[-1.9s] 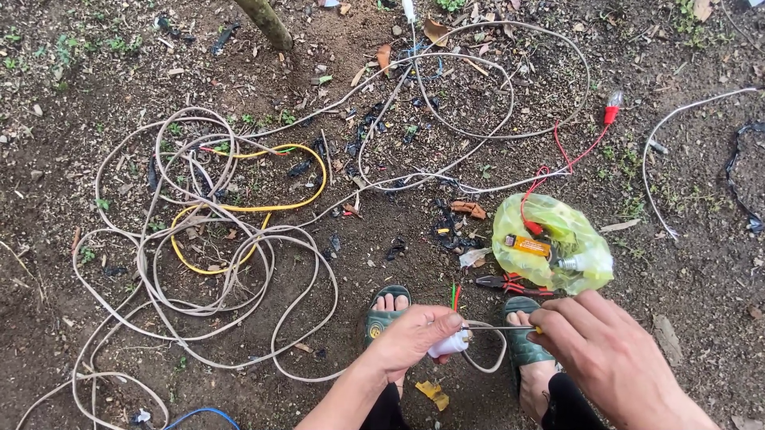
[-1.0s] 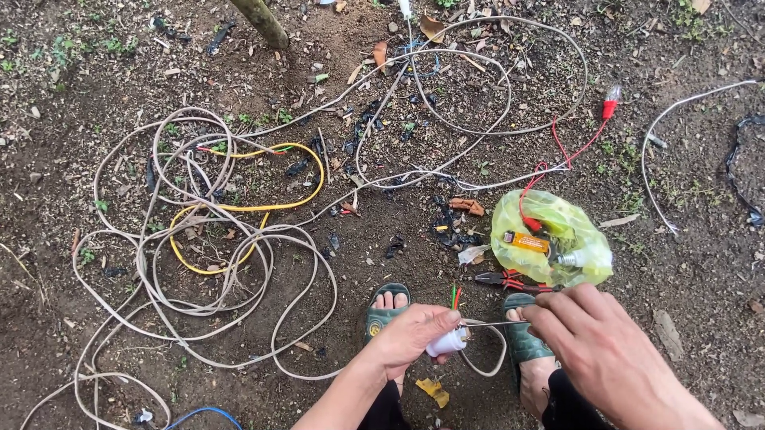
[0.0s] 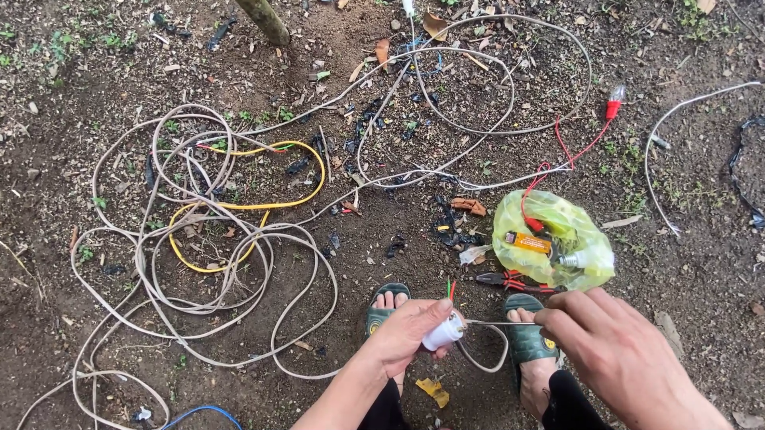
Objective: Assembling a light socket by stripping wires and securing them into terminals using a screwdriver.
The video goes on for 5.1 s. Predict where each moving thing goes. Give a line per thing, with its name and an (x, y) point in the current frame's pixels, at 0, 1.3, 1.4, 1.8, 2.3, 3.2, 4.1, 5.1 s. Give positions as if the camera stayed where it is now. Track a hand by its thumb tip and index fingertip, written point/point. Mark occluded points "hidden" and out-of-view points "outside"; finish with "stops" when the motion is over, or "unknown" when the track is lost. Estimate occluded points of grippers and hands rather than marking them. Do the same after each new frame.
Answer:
white light socket: (445, 332) (446, 334) (448, 335) (448, 336) (446, 333) (472, 352) (443, 344) (445, 339)
yellow and red screwdriver: (535, 324) (532, 323) (532, 325) (531, 324) (566, 259) (558, 253) stops
beige cable with red and green wire ends: (451, 293) (451, 294) (452, 295) (452, 295) (451, 293) (477, 299) (481, 315) (480, 315)
left hand: (451, 302)/(460, 327) (455, 307)/(462, 329) (456, 307)/(463, 330) (457, 307)/(462, 331) (450, 302)/(461, 330) (477, 337)/(489, 344) (467, 320)/(468, 306) (470, 313)/(466, 306)
right hand: (548, 340)/(539, 321) (540, 344)/(526, 318) (538, 341)/(528, 322) (538, 345)/(537, 325) (559, 270)/(561, 258) (475, 307)/(460, 313) (480, 326)/(484, 322) (478, 325)/(486, 334)

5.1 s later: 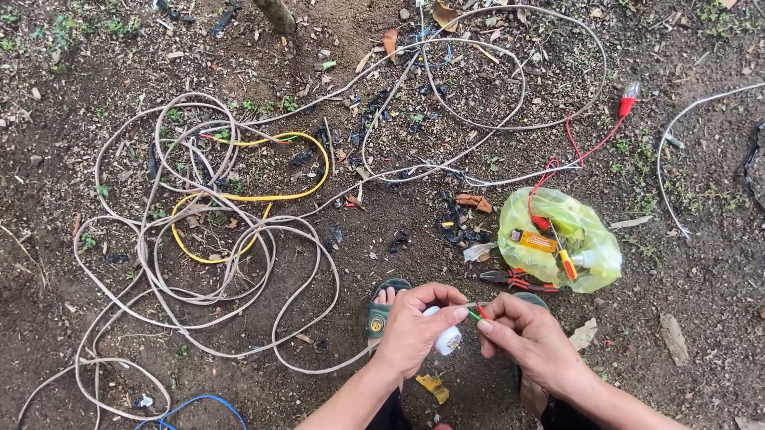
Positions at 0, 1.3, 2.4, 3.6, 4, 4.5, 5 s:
white light socket: (445, 338) (440, 313) (464, 319) (462, 316) (463, 313) (464, 310) (463, 306)
beige cable with red and green wire ends: (480, 314) (475, 321) (489, 332) (487, 328) stops
left hand: (470, 312)/(467, 305) (434, 277)/(449, 279) (461, 337)/(473, 299) (471, 338)/(470, 297) (471, 336)/(471, 298) (475, 331)/(475, 290) (474, 331)/(468, 284)
right hand: (478, 324)/(486, 333) (473, 331)/(484, 339) (494, 344)/(501, 344) (492, 337)/(498, 337) (490, 338)/(496, 341) (484, 335)/(488, 334) (480, 339)/(487, 333)

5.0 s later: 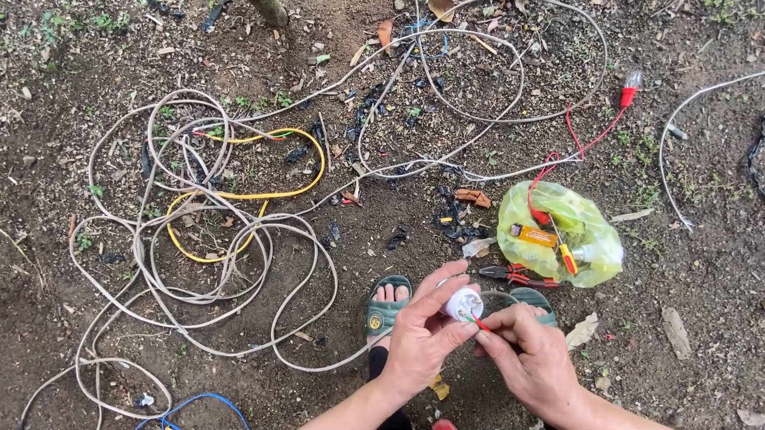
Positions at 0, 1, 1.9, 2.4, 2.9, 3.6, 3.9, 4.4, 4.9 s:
white light socket: (463, 303) (462, 297) (446, 277) (434, 266) (434, 269) (445, 277) (452, 283) stops
yellow and red screwdriver: (563, 247) (567, 246) (530, 292) (477, 331) (487, 340) (478, 354) (479, 362) (550, 314) (543, 323)
beige cable with red and green wire ends: (482, 326) (485, 325) (471, 298) (461, 282) (460, 285) (470, 294) (476, 303) (477, 307) (480, 310)
left hand: (474, 329)/(467, 281) (473, 320)/(466, 273) (458, 294)/(449, 255) (446, 274)/(435, 245) (447, 281)/(435, 248) (459, 290)/(449, 254) (465, 298)/(459, 261) (466, 303)/(463, 264) (468, 306)/(468, 267)
right hand: (480, 336)/(487, 329) (572, 265)/(577, 250) (529, 303)/(520, 300) (484, 342)/(478, 321) (492, 353)/(485, 334) (484, 359)/(471, 373) (483, 363)/(473, 385) (557, 337)/(536, 306) (554, 340)/(540, 306)

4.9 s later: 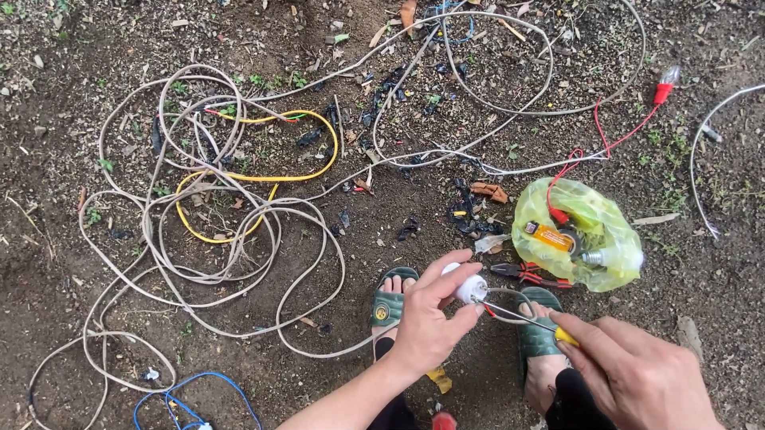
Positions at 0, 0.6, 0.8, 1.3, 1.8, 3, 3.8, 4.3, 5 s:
yellow and red screwdriver: (559, 333) (530, 334) (530, 332) (527, 341) (541, 326) (552, 341) (543, 342) (542, 344) (536, 340)
left hand: (479, 308)/(482, 268) (483, 309)/(483, 270) (491, 312)/(488, 274) (492, 321)/(488, 275) (482, 313)/(482, 276) (471, 305)/(476, 269) stops
right hand: (567, 349)/(554, 313) (504, 335)/(498, 318) (500, 328)/(499, 326) (496, 335)/(492, 338) (509, 326)/(501, 308) (559, 363)/(554, 331) (543, 357)/(542, 330) (543, 350)/(545, 333) (536, 353)/(530, 326)

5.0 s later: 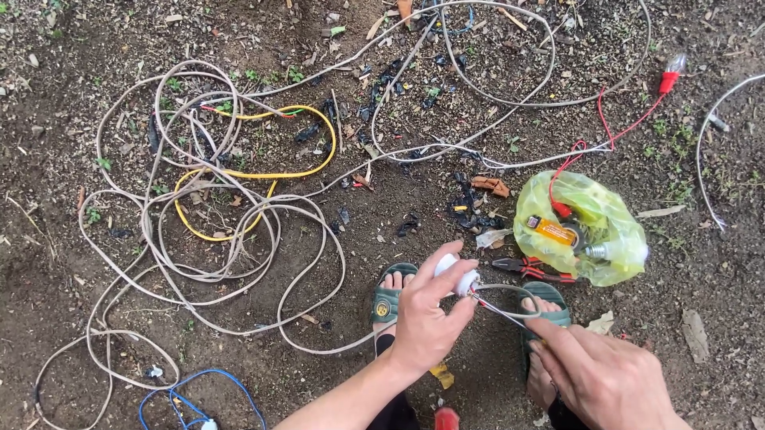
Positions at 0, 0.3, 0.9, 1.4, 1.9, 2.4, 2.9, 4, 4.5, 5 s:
yellow and red screwdriver: (539, 336) (536, 335) (528, 320) (531, 321) (523, 334) (513, 339) (499, 315) (502, 322) (544, 331) (528, 307)
beige cable with red and green wire ends: (482, 302) (476, 299) (476, 299) (475, 298) (470, 297) (474, 302) (472, 295) (473, 295) (472, 285) (488, 297)
left hand: (471, 298)/(475, 263) (465, 295)/(472, 265) (463, 292)/(471, 262) (461, 290)/(469, 262) (454, 287)/(465, 264) (455, 289)/(466, 266) (459, 288)/(467, 262) (460, 288)/(469, 263) (465, 286)/(455, 247) (486, 303)/(471, 271)
right hand: (540, 349)/(533, 322) (526, 346)/(507, 319) (538, 346)/(525, 311) (539, 347)/(532, 319) (513, 344)/(507, 321) (507, 346)/(489, 346) (518, 339)/(501, 311) (505, 334)/(483, 314) (516, 331)/(496, 316) (498, 308)/(491, 295)

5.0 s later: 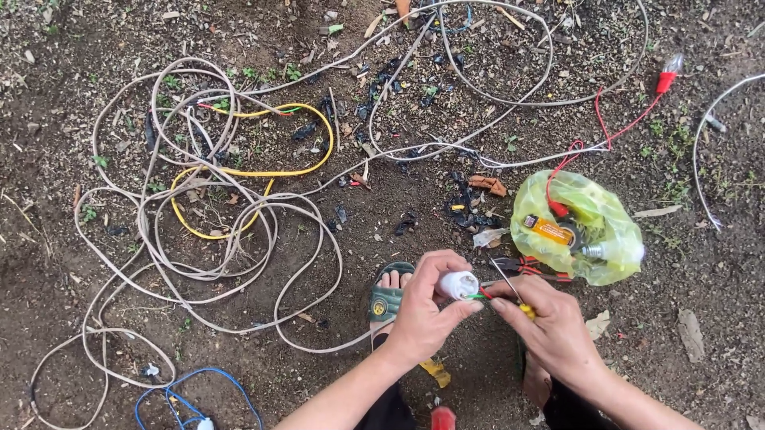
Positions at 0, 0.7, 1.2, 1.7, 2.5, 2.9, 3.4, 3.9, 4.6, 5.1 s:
white light socket: (459, 285) (472, 328) (478, 336) (478, 338) (472, 340) (472, 337) (474, 345) (474, 352) (476, 344) (478, 342)
yellow and red screwdriver: (524, 306) (530, 324) (531, 323) (531, 327) (530, 326) (529, 326) (533, 328) (532, 330) (531, 341) (529, 343)
beige cable with red and green wire ends: (484, 296) (490, 320) (493, 326) (494, 329) (493, 330) (493, 330) (497, 334) (498, 339) (490, 337) (490, 338)
left hand: (482, 302)/(468, 270) (479, 310)/(486, 301) (481, 318)/(483, 313) (481, 317)/(485, 312) (485, 322)/(488, 317) (475, 318)/(479, 317) (486, 319)/(488, 309) (483, 318)/(483, 322) (481, 322)/(480, 324) (479, 322)/(468, 330)
right hand: (494, 307)/(488, 294) (501, 323)/(498, 324) (505, 326)/(496, 328) (504, 328)/(496, 331) (503, 327)/(495, 336) (502, 327)/(494, 335) (507, 329)/(501, 343) (505, 335)/(501, 349) (499, 342)/(500, 340) (497, 344)/(498, 343)

